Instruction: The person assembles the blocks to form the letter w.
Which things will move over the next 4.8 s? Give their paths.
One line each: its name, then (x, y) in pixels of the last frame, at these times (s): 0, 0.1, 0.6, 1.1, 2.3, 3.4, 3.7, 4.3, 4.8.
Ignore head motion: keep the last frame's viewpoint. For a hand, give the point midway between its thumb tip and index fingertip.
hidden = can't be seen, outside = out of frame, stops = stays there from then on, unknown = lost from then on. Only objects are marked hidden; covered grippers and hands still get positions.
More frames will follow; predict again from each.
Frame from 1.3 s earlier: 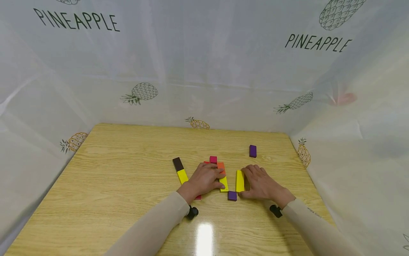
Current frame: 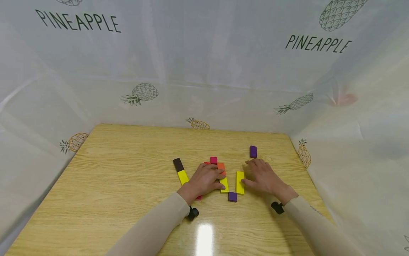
purple rectangular block: (253, 151) (253, 151) (253, 152) (253, 154) (250, 160) (242, 163) stops
right hand: (247, 173) (249, 170) (256, 164) (256, 165) (256, 163) (246, 165) stops

